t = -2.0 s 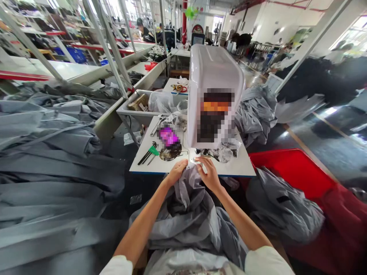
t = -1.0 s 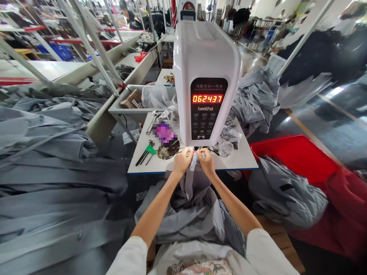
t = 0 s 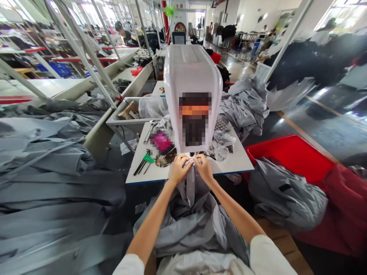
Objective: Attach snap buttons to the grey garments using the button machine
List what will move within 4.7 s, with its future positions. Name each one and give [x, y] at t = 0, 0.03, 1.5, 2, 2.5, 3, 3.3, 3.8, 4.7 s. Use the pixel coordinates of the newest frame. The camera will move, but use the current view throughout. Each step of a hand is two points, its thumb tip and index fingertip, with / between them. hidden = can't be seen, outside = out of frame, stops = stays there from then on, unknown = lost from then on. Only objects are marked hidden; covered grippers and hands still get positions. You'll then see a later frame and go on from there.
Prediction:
right hand: [195, 158]/[195, 159] [196, 159]/[195, 159] [222, 158]/[220, 158] [223, 156]/[222, 155] [219, 156]/[218, 156] [223, 154]/[223, 153] [201, 161]/[198, 161] [193, 163]/[188, 162] [222, 156]/[219, 156]

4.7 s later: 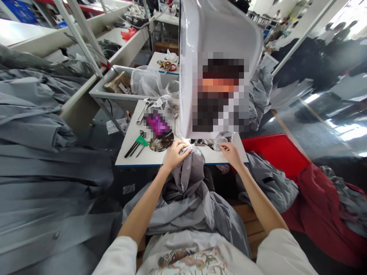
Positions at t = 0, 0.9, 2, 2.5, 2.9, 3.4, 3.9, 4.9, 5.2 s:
right hand: [222, 147]/[219, 146] [221, 149]/[217, 148] [221, 149]/[219, 149] [199, 150]/[197, 151] [192, 148]/[191, 149] [191, 147]/[190, 148] [212, 134]/[209, 135] stops

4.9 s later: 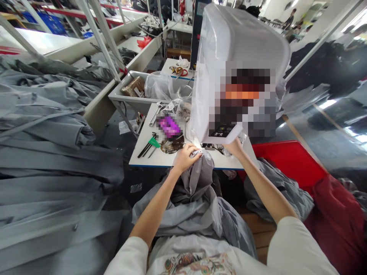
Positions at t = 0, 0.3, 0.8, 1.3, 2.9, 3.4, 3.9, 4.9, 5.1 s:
grey garment: [196, 201] [196, 200] [196, 199] [195, 199] [195, 199] [195, 199] [195, 187] [196, 200] [196, 198]
right hand: [223, 141]/[220, 140] [224, 140]/[221, 140] [204, 150]/[202, 151] [218, 142]/[218, 142] [224, 140]/[223, 141] unknown

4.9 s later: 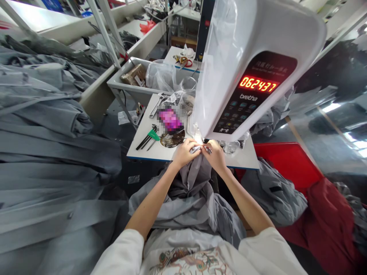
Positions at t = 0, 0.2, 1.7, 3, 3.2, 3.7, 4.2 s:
grey garment: [194, 196] [194, 194] [195, 199] [192, 202] [191, 204] stops

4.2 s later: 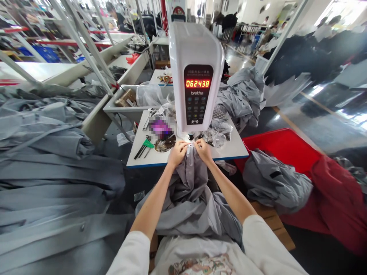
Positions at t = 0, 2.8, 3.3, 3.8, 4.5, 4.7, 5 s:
grey garment: [191, 199] [203, 202] [188, 210] [198, 197] [205, 211] [224, 213] [202, 194]
right hand: [195, 143]/[196, 145] [252, 168]/[257, 174] [212, 190]/[214, 177] [241, 180]/[243, 178] [240, 214]/[234, 215] [247, 194]/[238, 196] [227, 211]/[227, 197]

